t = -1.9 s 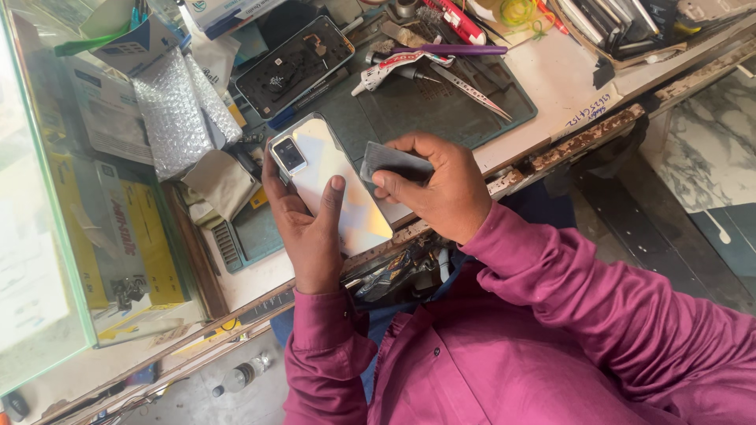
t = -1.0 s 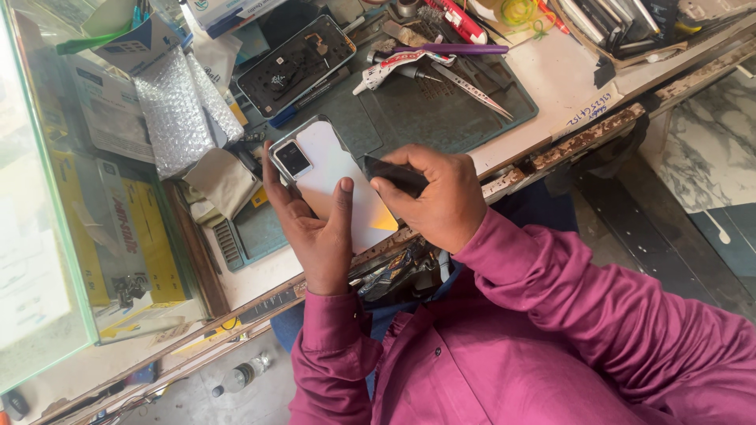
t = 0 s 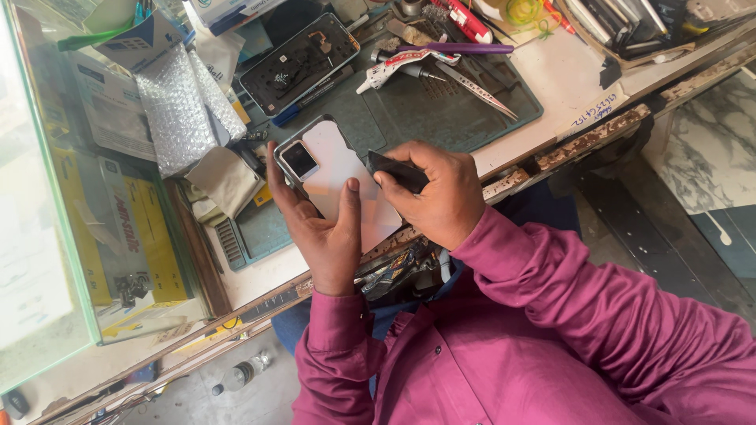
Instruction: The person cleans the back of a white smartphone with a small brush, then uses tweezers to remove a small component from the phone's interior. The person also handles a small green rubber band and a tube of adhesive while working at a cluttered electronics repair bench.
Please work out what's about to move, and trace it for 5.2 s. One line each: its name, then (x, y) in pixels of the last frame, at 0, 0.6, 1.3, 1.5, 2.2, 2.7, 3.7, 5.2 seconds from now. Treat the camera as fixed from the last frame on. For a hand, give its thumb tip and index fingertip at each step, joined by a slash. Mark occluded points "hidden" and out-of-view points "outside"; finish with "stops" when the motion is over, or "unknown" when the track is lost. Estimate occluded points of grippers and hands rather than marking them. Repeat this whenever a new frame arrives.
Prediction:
smartphone body: (338, 187) (328, 173) (347, 175) (343, 184) (338, 192) stops
phone back cover, white with grey inner side: (338, 187) (328, 173) (347, 172) (343, 182) (338, 187) stops
thin dark pry card: (397, 171) (413, 163) (419, 160) (415, 169) (411, 200) (407, 200) (391, 205) (404, 202)
left hand: (354, 183)/(271, 146) (298, 197)/(254, 152) (328, 206)/(265, 153) (335, 212)/(267, 148) (345, 206)/(278, 152) (347, 201)/(281, 159) (344, 196)/(281, 162) (360, 193)/(299, 154)
right hand: (378, 176)/(389, 160) (395, 170)/(399, 163) (410, 162)/(404, 160) (406, 167)/(400, 171) (400, 203)/(407, 188) (398, 205)/(400, 193) (399, 212)/(392, 197) (426, 210)/(402, 187)

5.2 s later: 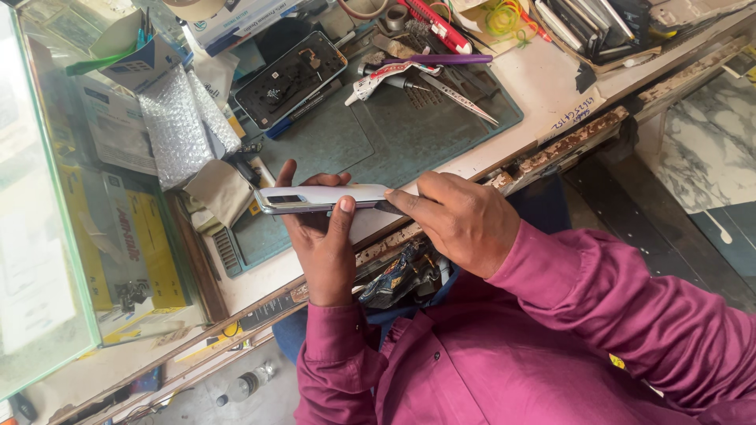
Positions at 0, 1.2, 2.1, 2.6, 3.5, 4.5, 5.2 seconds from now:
smartphone body: (328, 203) (328, 208) (309, 209) (315, 202) (309, 201) (344, 233) (366, 243)
phone back cover, white with grey inner side: (328, 196) (328, 201) (309, 204) (316, 196) (310, 195) (343, 233) (366, 243)
thin dark pry card: (392, 207) (399, 211) (398, 209) (401, 201) (392, 204) (373, 295) (401, 208)
left hand: (350, 199)/(291, 164) (349, 201)/(288, 166) (304, 203)/(242, 177) (313, 189)/(252, 177) (289, 188)/(263, 167) (278, 223)/(302, 186) (365, 254)/(322, 195)
right hand: (414, 213)/(390, 192) (425, 222)/(413, 203) (400, 212)/(396, 200) (397, 203)/(400, 194) (395, 209)/(392, 199) (393, 275)/(372, 269) (415, 215)/(398, 194)

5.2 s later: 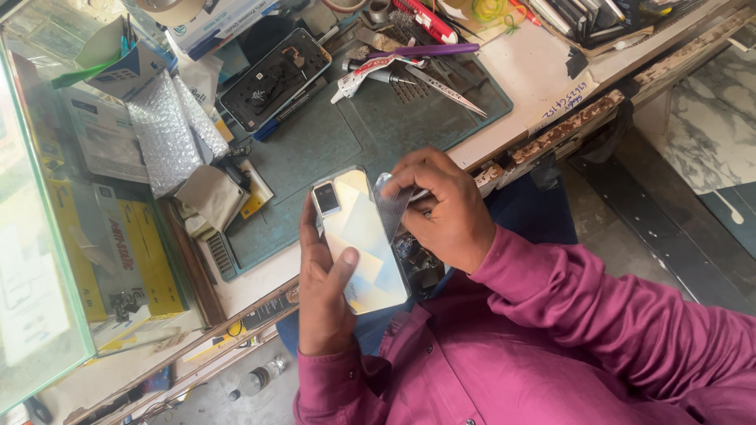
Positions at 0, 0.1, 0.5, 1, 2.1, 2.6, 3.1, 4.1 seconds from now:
smartphone body: (359, 241) (359, 242) (363, 247) (367, 249) (339, 236) (335, 223) (339, 221) (354, 227)
phone back cover, white with grey inner side: (359, 241) (359, 242) (363, 247) (367, 249) (339, 236) (335, 223) (339, 221) (354, 227)
thin dark pry card: (393, 204) (395, 206) (401, 196) (407, 199) (392, 194) (388, 187) (394, 176) (393, 164)
left hand: (356, 253)/(314, 194) (366, 254)/(316, 198) (387, 260)/(314, 195) (416, 260)/(313, 194) (374, 237)/(287, 178) (368, 225)/(301, 171) (371, 226)/(307, 173) (378, 244)/(328, 180)
right hand: (407, 210)/(389, 191) (408, 210)/(383, 184) (391, 211)/(385, 170) (396, 201)/(397, 193) (382, 199)/(382, 190) (371, 185)/(369, 186) (375, 167)/(376, 170) (377, 164)/(380, 168)

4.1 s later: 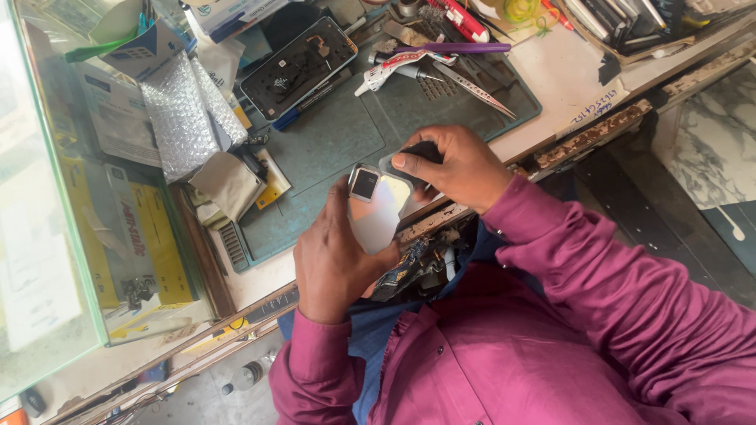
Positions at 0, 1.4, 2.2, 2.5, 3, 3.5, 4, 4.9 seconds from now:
smartphone body: (370, 224) (377, 227) (372, 227) (358, 219) (373, 201) (379, 193) (381, 185) (377, 163)
phone back cover, white with grey inner side: (370, 224) (377, 227) (372, 227) (353, 219) (337, 217) (327, 226) (320, 227) (307, 239)
thin dark pry card: (411, 163) (401, 160) (409, 146) (449, 122) stops
left hand: (393, 243)/(346, 175) (395, 251)/(358, 180) (395, 249)/(352, 179) (382, 215)/(346, 171) (336, 206)/(346, 173) (298, 226)/(331, 206) (297, 230)/(311, 183) (272, 237)/(295, 184)
right hand: (396, 162)/(397, 167) (376, 170)/(382, 166) (390, 143)/(397, 141) (426, 128)/(440, 74) (390, 204)/(377, 189) (400, 199)/(386, 187) (399, 191)/(386, 178) (386, 160)/(373, 133)

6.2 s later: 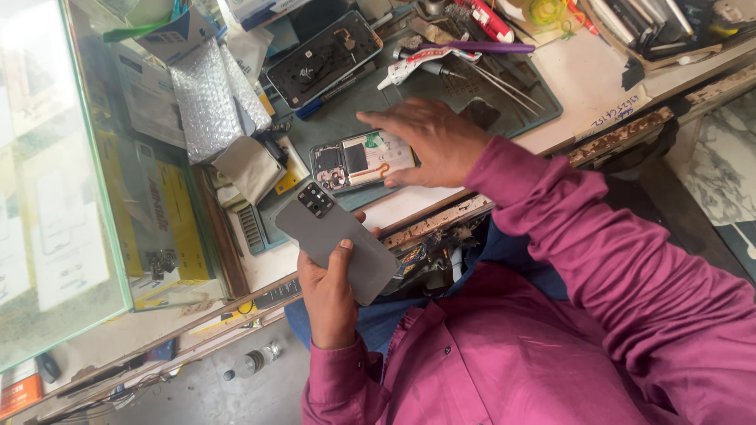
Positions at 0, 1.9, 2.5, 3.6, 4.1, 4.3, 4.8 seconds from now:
phone back cover, white with grey inner side: (338, 242) (332, 112) stops
left hand: (345, 240)/(339, 217) (331, 194)/(328, 192) (324, 201)/(321, 201) (330, 198)/(318, 187) (334, 197)/(323, 189) stops
right hand: (394, 183)/(363, 116) (367, 49)/(351, 27) (454, 173)/(461, 163) (447, 163)/(437, 147) (449, 166)/(438, 160) (447, 166)/(440, 160) (511, 99)/(518, 80)

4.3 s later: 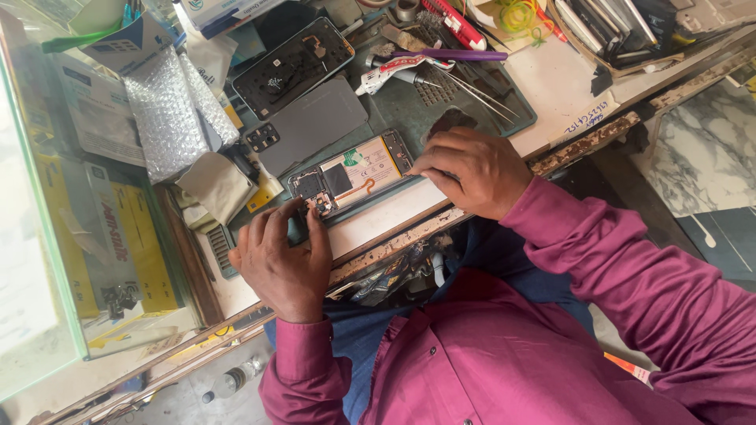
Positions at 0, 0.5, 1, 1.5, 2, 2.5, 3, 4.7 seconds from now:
silver tweezers: (480, 96) (468, 86) (498, 104) (479, 135) (476, 137) (469, 136) (474, 145) (474, 144)
left hand: (311, 210)/(301, 203) (315, 211)/(302, 202) (317, 208)/(304, 201) (345, 214)/(309, 184) stops
right hand: (426, 174)/(418, 168) (485, 104)/(491, 85) (493, 113)/(500, 100) (450, 158)/(449, 150) (444, 162)/(446, 156) (439, 163)/(443, 156) (445, 168)/(447, 159) (442, 166)/(452, 157)

